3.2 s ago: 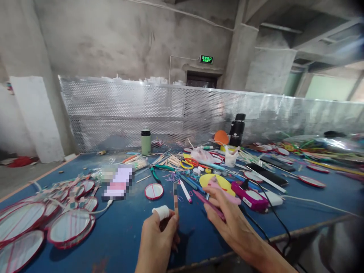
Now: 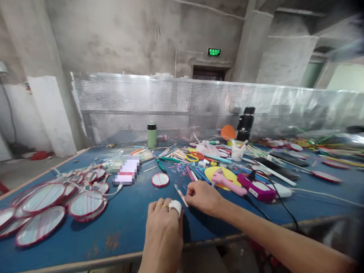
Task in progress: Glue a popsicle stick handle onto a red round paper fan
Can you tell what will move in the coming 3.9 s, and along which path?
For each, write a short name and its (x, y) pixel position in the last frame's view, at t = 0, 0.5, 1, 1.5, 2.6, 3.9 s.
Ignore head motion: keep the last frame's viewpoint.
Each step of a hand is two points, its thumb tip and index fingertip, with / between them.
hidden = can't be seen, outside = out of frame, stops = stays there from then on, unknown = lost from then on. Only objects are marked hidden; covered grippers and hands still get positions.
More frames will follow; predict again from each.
pink hot glue gun: (225, 181) (225, 181) (223, 178) (222, 178) (232, 170) (218, 187)
left hand: (175, 206)/(179, 213) (183, 214)/(188, 208) (196, 227)/(194, 216) (198, 226)/(190, 203) (199, 221)/(193, 203) (193, 222)/(191, 203)
right hand: (188, 198)/(189, 202) (192, 215)/(188, 214) (223, 184)/(220, 183) (223, 183)/(224, 181) (235, 173)/(230, 175) (220, 195)/(218, 210)

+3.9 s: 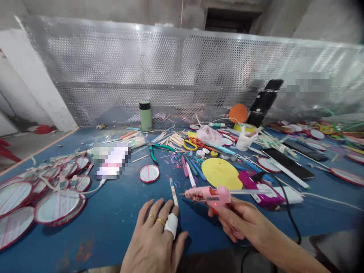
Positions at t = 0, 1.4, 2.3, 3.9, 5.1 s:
pink hot glue gun: (214, 196) (210, 198) (211, 199) (221, 204) (207, 197)
left hand: (178, 230)/(179, 207) (186, 239)/(181, 208) (185, 238)/(179, 207) (173, 153)/(173, 158) (187, 240)/(178, 209)
right hand: (215, 207)/(210, 216) (213, 209)/(217, 230) (213, 211)/(217, 231) (225, 221)/(226, 236) (209, 206)/(214, 226)

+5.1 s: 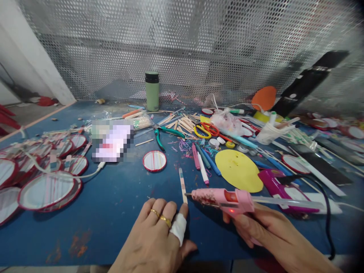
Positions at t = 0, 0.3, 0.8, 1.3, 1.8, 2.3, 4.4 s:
pink hot glue gun: (229, 200) (228, 200) (229, 202) (229, 203) (230, 205) (231, 207) (243, 170)
left hand: (196, 241)/(187, 205) (195, 239)/(186, 205) (196, 240)/(187, 205) (194, 241)/(186, 205) (193, 241)/(186, 205) (196, 239)/(186, 207) (148, 168)/(148, 171)
right hand: (231, 212)/(230, 231) (232, 213)/(230, 229) (232, 213)/(233, 232) (233, 215)/(235, 234) (233, 217)/(240, 242) (233, 222)/(231, 234) (245, 180)/(242, 169)

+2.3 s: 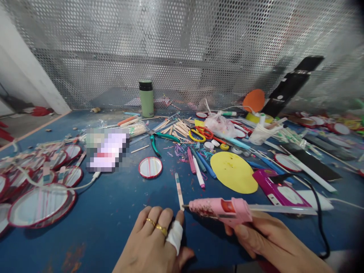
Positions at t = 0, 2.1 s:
pink hot glue gun: (226, 210) (236, 172)
left hand: (193, 245)/(183, 213) (144, 175)/(144, 178)
right hand: (228, 225)/(228, 237) (238, 182)/(235, 171)

